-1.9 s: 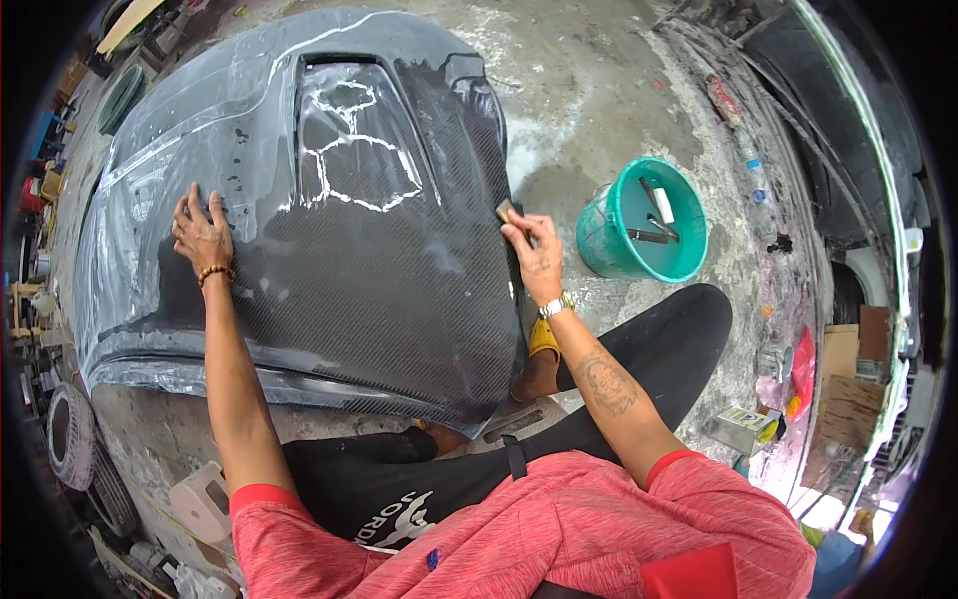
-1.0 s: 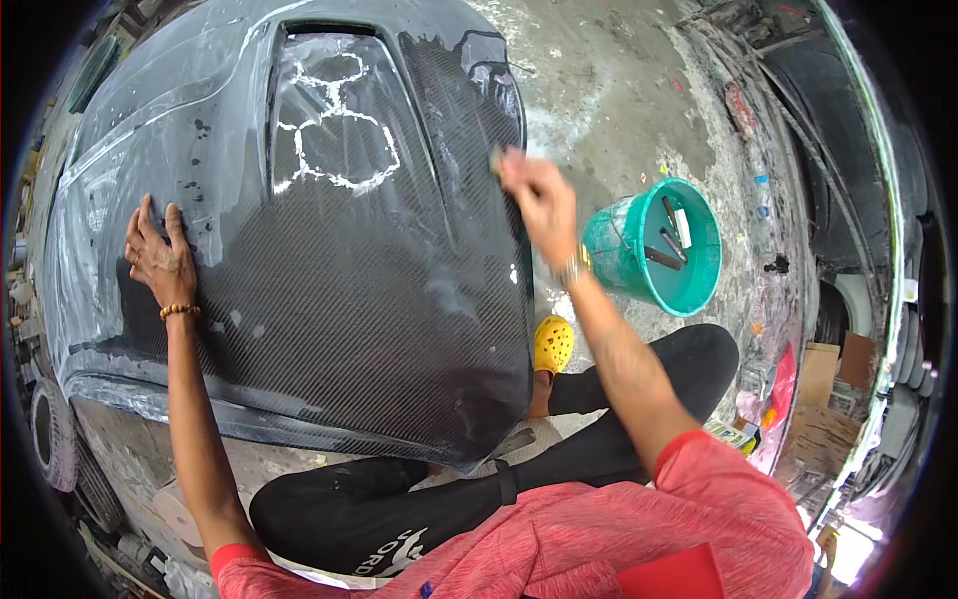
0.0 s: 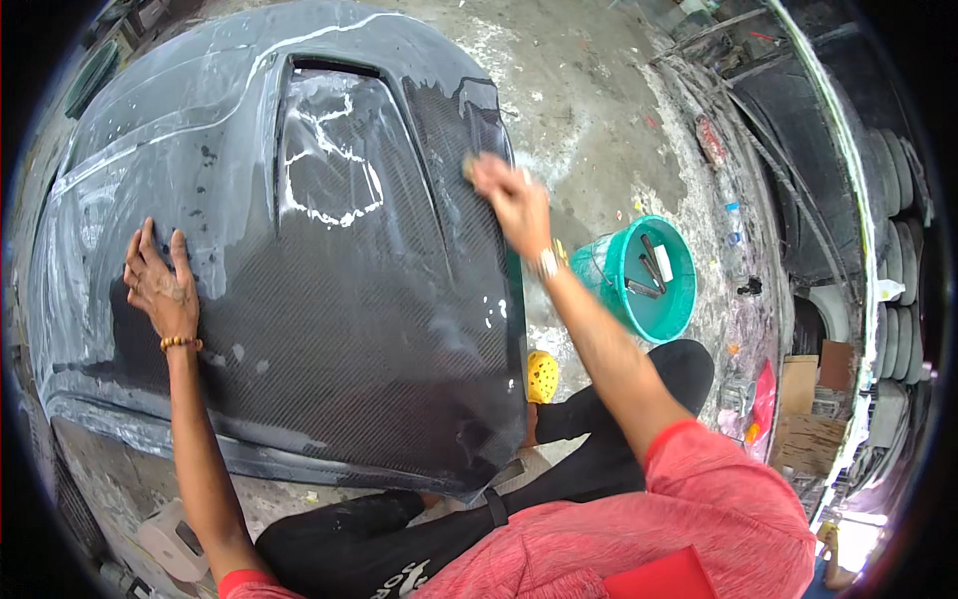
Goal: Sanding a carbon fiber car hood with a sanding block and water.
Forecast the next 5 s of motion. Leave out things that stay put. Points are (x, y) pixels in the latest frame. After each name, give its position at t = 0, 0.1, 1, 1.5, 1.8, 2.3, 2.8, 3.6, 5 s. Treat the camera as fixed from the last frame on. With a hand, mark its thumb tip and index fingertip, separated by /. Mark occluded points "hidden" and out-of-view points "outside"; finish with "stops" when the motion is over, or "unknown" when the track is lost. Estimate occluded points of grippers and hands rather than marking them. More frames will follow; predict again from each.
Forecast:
small sanding block: (472, 168) (479, 92) (473, 115) (464, 87) (453, 123) (463, 87) (468, 113) (458, 93) (419, 109)
left hand: (174, 236)/(146, 220) (187, 219)/(159, 202) (174, 235)/(145, 217) (161, 242)/(134, 223) (152, 249)/(125, 230) (168, 236)/(140, 220) (173, 225)/(143, 210) (179, 226)/(149, 211) (135, 237)/(110, 220)
right hand: (484, 186)/(478, 170) (482, 111)/(481, 101) (485, 133)/(481, 121) (465, 106)/(466, 97) (466, 128)/(462, 124) (465, 102)/(466, 94) (476, 119)/(478, 109) (466, 105)/(468, 98) (434, 117)/(437, 107)

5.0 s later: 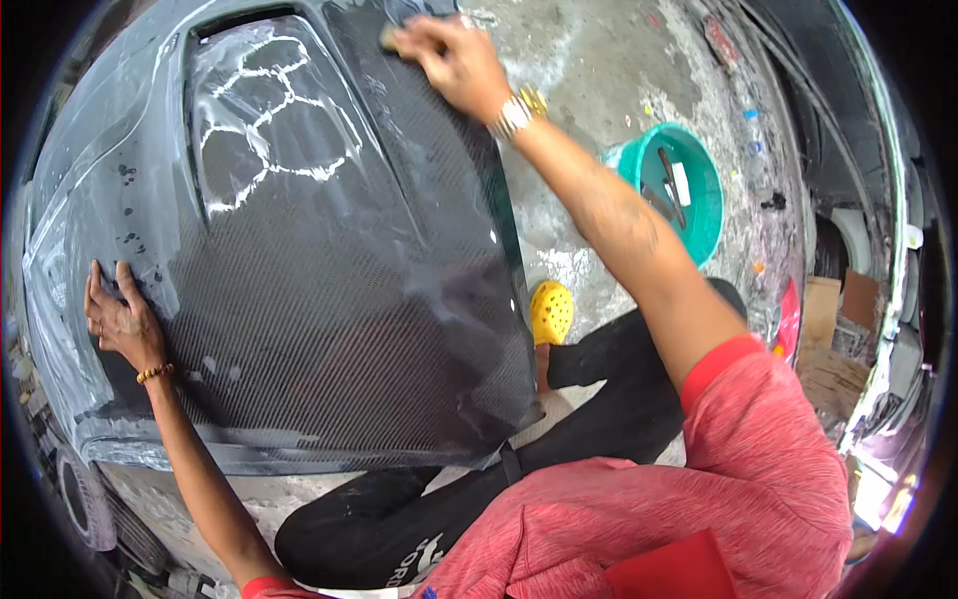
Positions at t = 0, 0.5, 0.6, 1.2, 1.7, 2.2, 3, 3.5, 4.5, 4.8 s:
small sanding block: (391, 37) outside (421, 8) (439, 54) outside outside (479, 39) (547, 105) (486, 42) (476, 162)
left hand: (123, 260)/(95, 256) (136, 244)/(106, 240) (143, 239)/(113, 234) (145, 245)/(114, 242) (149, 232)/(116, 230) (154, 224)/(121, 220) (148, 251)/(117, 247) (133, 241)/(110, 240) (158, 219)/(130, 217) (154, 236)/(125, 235)
right hand: (410, 43)/(412, 31) (428, 10)/(431, 2) (431, 21)/(435, 13) (445, 51)/(447, 37) (440, 9)/(443, 4) (468, 12)/(469, 6) (484, 57)/(488, 50) (565, 115)/(562, 109) (491, 57)/(486, 48) (481, 177)/(477, 158)

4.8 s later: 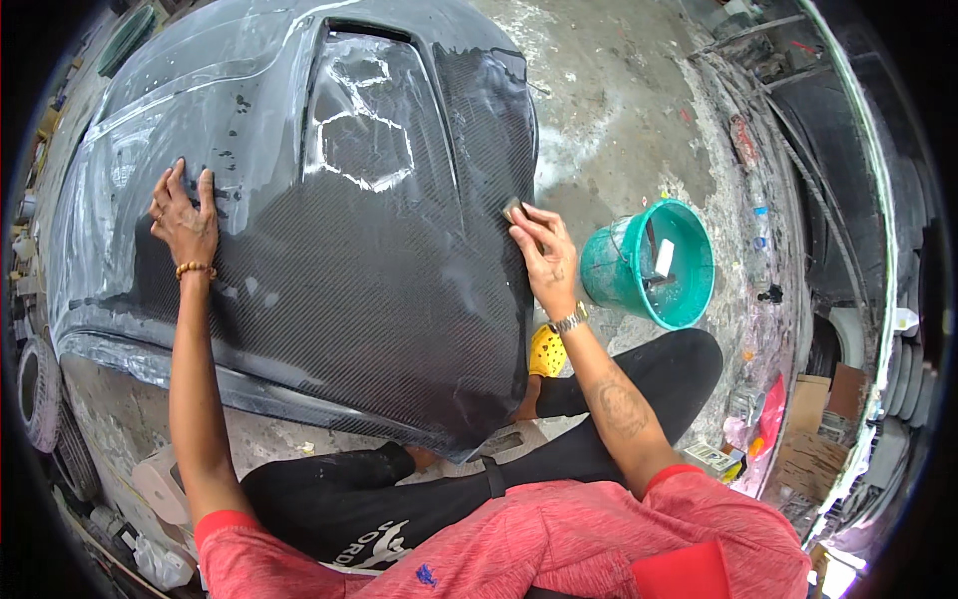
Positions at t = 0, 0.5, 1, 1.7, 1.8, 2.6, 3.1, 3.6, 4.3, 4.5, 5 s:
small sanding block: (512, 208) (525, 203) (527, 193) (523, 46) (522, 49) (506, 62) (520, 58) (534, 53) (523, 160) (527, 151) (531, 173)
left hand: (206, 175)/(180, 161) (197, 185)/(170, 169) (188, 192)/(163, 174) (198, 178)/(173, 158) (204, 174)/(179, 154) (201, 173)/(174, 155) (203, 166)/(176, 147) (205, 168)/(179, 148) (185, 183)/(159, 166) (185, 180)/(158, 163) (203, 156)/(177, 143)
right hand: (513, 222)/(514, 205) (524, 208)/(524, 191) (527, 199)/(525, 181) (527, 63)/(526, 52) (523, 65)/(525, 56) (518, 77)/(518, 63) (510, 55)/(512, 44) (531, 70)/(533, 60) (525, 170)/(526, 155) (527, 167)/(528, 149) (528, 192)/(531, 176)

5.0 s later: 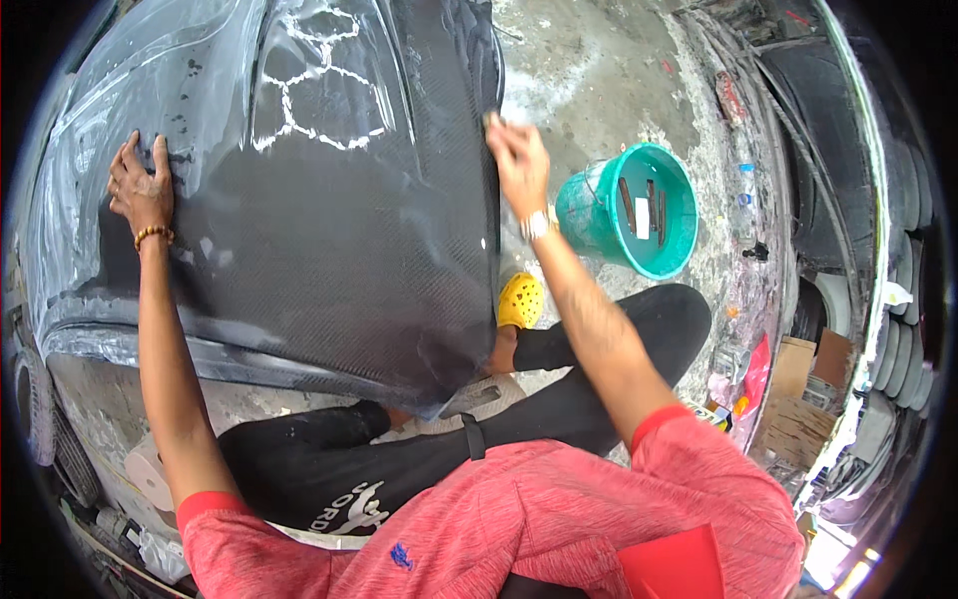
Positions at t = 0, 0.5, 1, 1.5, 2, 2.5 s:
small sanding block: (491, 120) (503, 85) (510, 42) (504, 16) (491, 80) (471, 152)
right hand: (489, 139)/(491, 123) (496, 107)/(499, 93) (503, 60)/(505, 50) (496, 32)/(501, 25) (488, 107)/(492, 93) (477, 166)/(475, 149)

